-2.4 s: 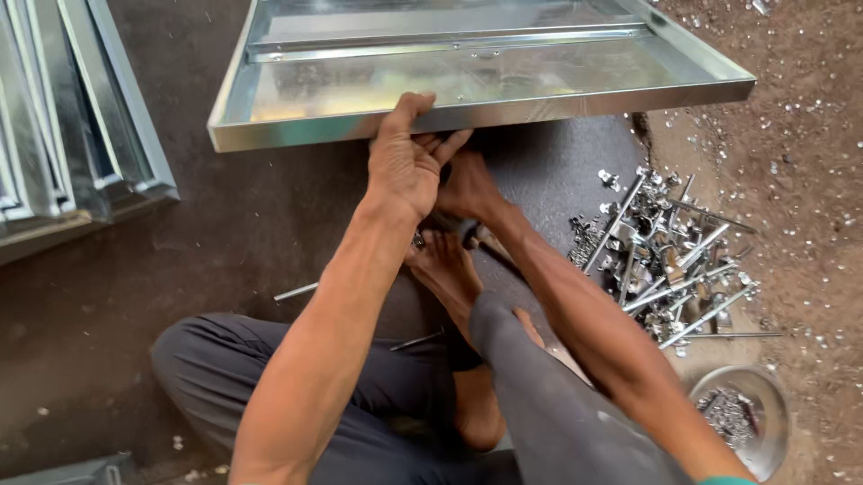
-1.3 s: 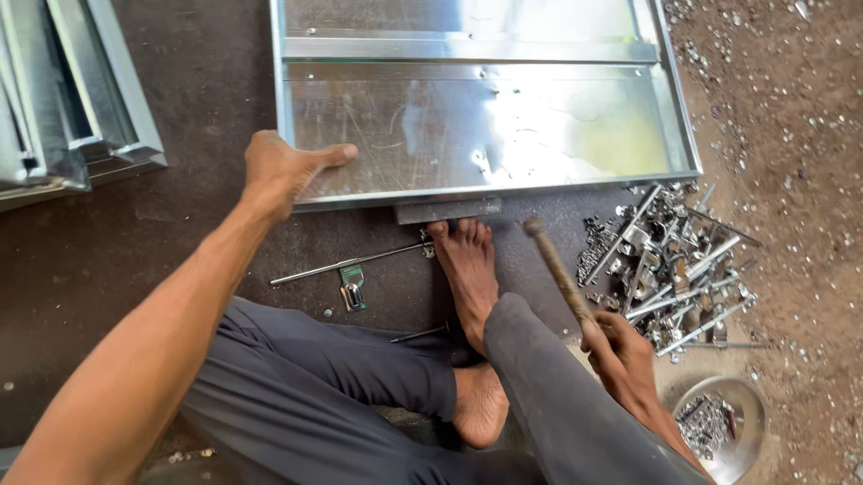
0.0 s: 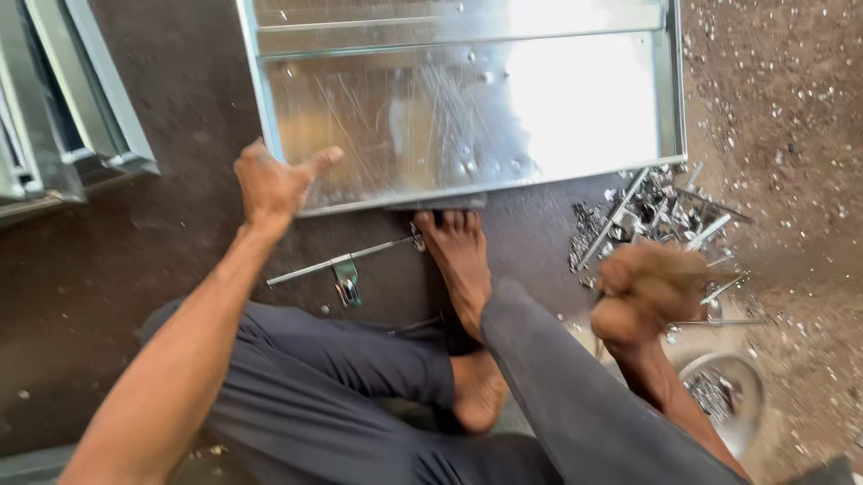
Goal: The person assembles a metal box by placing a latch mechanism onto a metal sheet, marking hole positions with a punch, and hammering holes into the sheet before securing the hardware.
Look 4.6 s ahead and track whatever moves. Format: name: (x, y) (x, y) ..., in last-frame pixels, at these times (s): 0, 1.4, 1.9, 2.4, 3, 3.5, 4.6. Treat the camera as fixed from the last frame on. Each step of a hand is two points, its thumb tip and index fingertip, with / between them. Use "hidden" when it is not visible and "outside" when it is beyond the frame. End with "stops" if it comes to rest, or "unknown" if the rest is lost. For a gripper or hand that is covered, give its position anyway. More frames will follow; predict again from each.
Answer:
shiny sheet-metal panel with folded rim: (465, 67) outside (560, 45) (542, 31) (511, 87) (485, 90) (478, 105)
small wooden-handled hammer: (674, 283) hidden (556, 255) stops
steel latch bolt with hasp: (344, 261) (344, 261) (344, 261) (351, 256) (342, 253) (348, 142) (467, 52)
left hand: (344, 159)/(308, 150) outside/(371, 19) (428, 221)/(425, 215) (420, 235)/(432, 210) (364, 243)/(369, 219) (340, 142)/(332, 128) (483, 47)/(480, 44)
right hand: (442, 237)/(430, 216) (520, 259)/(509, 206) (597, 177)/(585, 176) (585, 143)/(572, 152) (536, 230)/(523, 224) (618, 246)/(634, 206) (643, 212)/(633, 208)

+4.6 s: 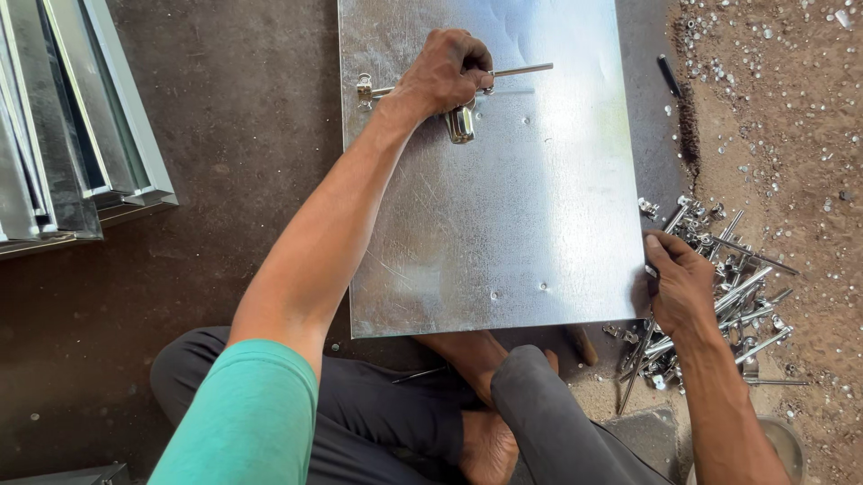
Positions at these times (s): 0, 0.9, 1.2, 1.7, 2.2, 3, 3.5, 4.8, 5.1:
shiny sheet-metal panel with folded rim: (485, 135) (490, 140) (490, 140) (490, 140) (490, 140) (490, 140) (490, 140) (569, 59) (447, 119)
steel latch bolt with hasp: (461, 89) (449, 94) (426, 106) (416, 107) (418, 107) (415, 101) (414, 99) (619, 228) (522, 252)
left hand: (489, 80)/(486, 77) (483, 98)/(481, 101) (449, 114)/(456, 106) (458, 115)/(453, 103) (455, 114)/(452, 99) (454, 109)/(456, 94) (443, 106)/(444, 79) (470, 248)/(550, 194) (435, 295)/(445, 286)
right hand: (655, 243)/(645, 238) (694, 231)/(692, 217) (609, 163)/(606, 156) (473, 93)/(464, 85) (471, 93)/(463, 86) (473, 111)/(485, 87) (465, 110)/(468, 87) (644, 132)/(610, 109) (536, 167)/(497, 156)

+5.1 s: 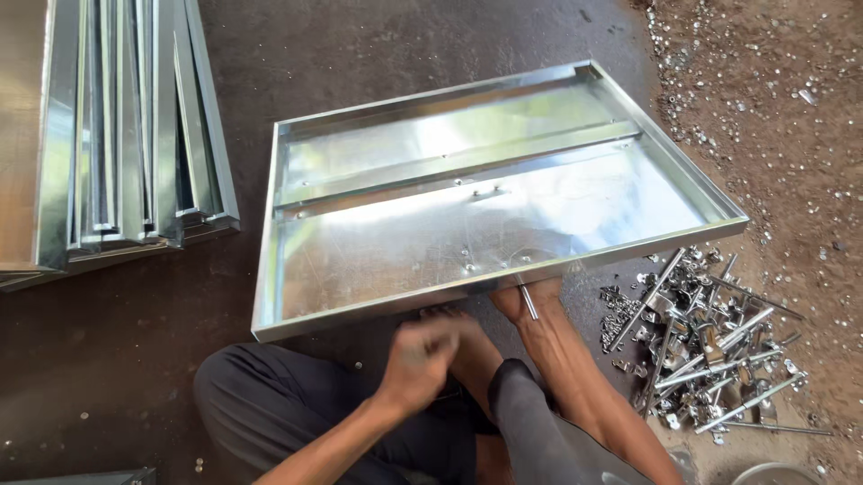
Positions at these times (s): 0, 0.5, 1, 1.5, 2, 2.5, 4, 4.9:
shiny sheet-metal panel with folded rim: (465, 195) (454, 191) (450, 152) (444, 213) (443, 218) (442, 216) (453, 229) (476, 213)
small wooden-handled hammer: hidden hidden hidden (560, 349) (622, 431) (525, 277) (581, 256) (593, 229)
steel latch bolt with hasp: (527, 302) (514, 293) (488, 240) (488, 349) (487, 357) (482, 350) (489, 365) (509, 332)
left hand: (451, 342)/(460, 335) (454, 230)/(471, 224) (422, 171)/(444, 158) (437, 273)/(455, 271) (437, 279)/(449, 279) (433, 278)/(441, 278) (461, 289)/(461, 288) (507, 339)/(508, 321)
right hand: (540, 233)/(506, 223) (545, 228)/(510, 231) (470, 221)/(493, 206) (558, 364)/(581, 343) (656, 483)/(655, 457) (556, 339)/(550, 348) (581, 324)/(589, 315) (579, 303)/(603, 299)

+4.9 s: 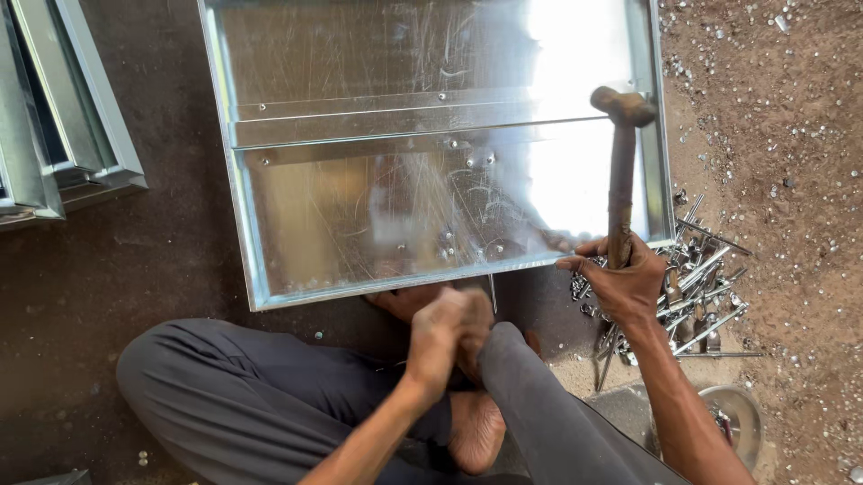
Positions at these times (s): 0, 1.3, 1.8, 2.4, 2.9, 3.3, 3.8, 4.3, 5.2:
shiny sheet-metal panel with folded rim: (445, 135) (471, 133) (464, 140) hidden outside outside outside outside outside
small wooden-handled hammer: (622, 182) (541, 220) (562, 286) (513, 266) (530, 210) stops
steel latch bolt with hasp: (492, 292) (492, 292) (492, 292) (441, 134) hidden hidden hidden hidden hidden
left hand: (490, 289)/(489, 267) (443, 257)/(492, 194) (447, 252)/(495, 188) (362, 56)/outside unknown
right hand: (568, 247)/(593, 242) (565, 280)/(555, 306) (555, 356)/(566, 334) (540, 265)/(552, 235) (484, 140)/(472, 99) (232, 209)/(175, 207) outside outside outside

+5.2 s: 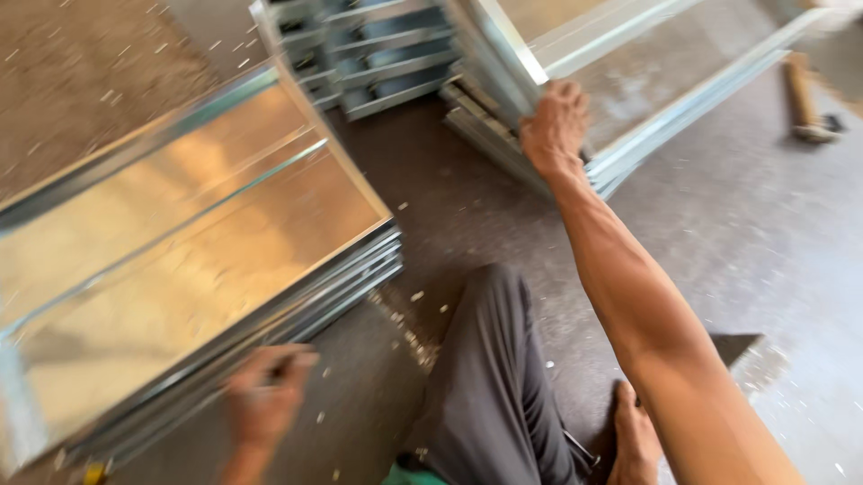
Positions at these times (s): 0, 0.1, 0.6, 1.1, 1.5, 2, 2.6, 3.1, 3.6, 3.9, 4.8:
shiny sheet-metal panel with folded rim: (627, 47) (639, 38) outside outside (831, 313) (802, 325) (700, 357) (691, 370) stops
dark iron anvil block: (744, 361) (744, 361) (744, 361) (744, 361) (744, 361) (697, 386) hidden hidden hidden hidden hidden
left hand: (304, 355)/(301, 351) (404, 331)/(404, 323) (827, 203)/(825, 157) outside (794, 293)/(768, 274) (711, 285)/(712, 291) (547, 334)/(543, 326) (598, 393)/(587, 392) outside outside outside
right hand: (530, 119)/(552, 86) (545, 104)/(555, 79) (582, 390)/(589, 367) (577, 395)/(579, 368) (660, 391)/(705, 398) (607, 406)/(626, 358) outside outside outside outside outside

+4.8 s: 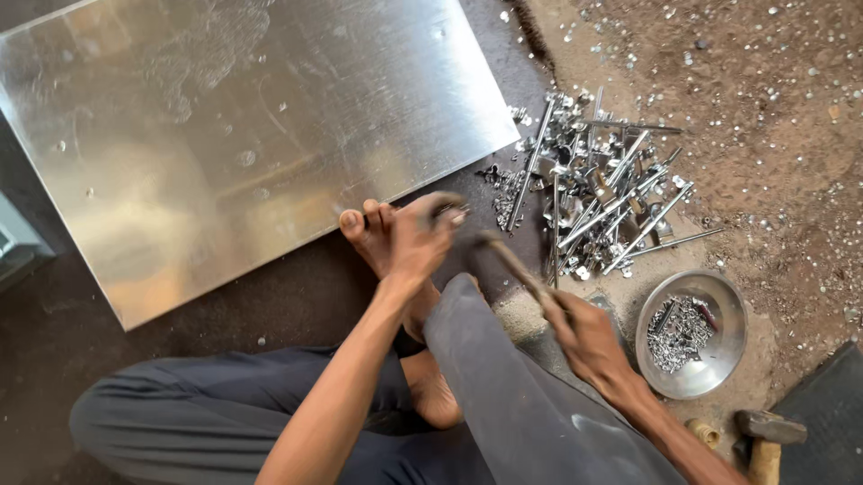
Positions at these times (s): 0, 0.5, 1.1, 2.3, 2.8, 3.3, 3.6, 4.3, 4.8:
small wooden-handled hammer: (523, 276) (540, 247) (519, 281) (535, 305) (535, 305) hidden hidden hidden hidden
steel latch bolt with hasp: hidden hidden hidden (527, 182) (578, 123) (387, 157) (375, 164) (349, 174) (357, 177)
small steel latch brackets: (456, 216) (470, 206) (465, 213) (441, 214) (223, 199) (225, 192) (225, 207) (250, 230) (314, 222)
left hand: (449, 210)/(456, 199) (460, 205)/(454, 203) (460, 216)/(467, 193) (422, 196)/(450, 184) (221, 223)/(199, 177) (228, 217)/(227, 204) (221, 234)/(217, 215) (259, 216)/(249, 210) (268, 235)/(252, 209)
right hand: (539, 312)/(538, 310) (540, 291)/(550, 258) (531, 315)/(540, 280) (535, 184)/(551, 164) (579, 133)/(583, 133) (389, 183)/(383, 171) (372, 198)/(376, 182) (355, 202)/(349, 203) (390, 189)/(375, 196)

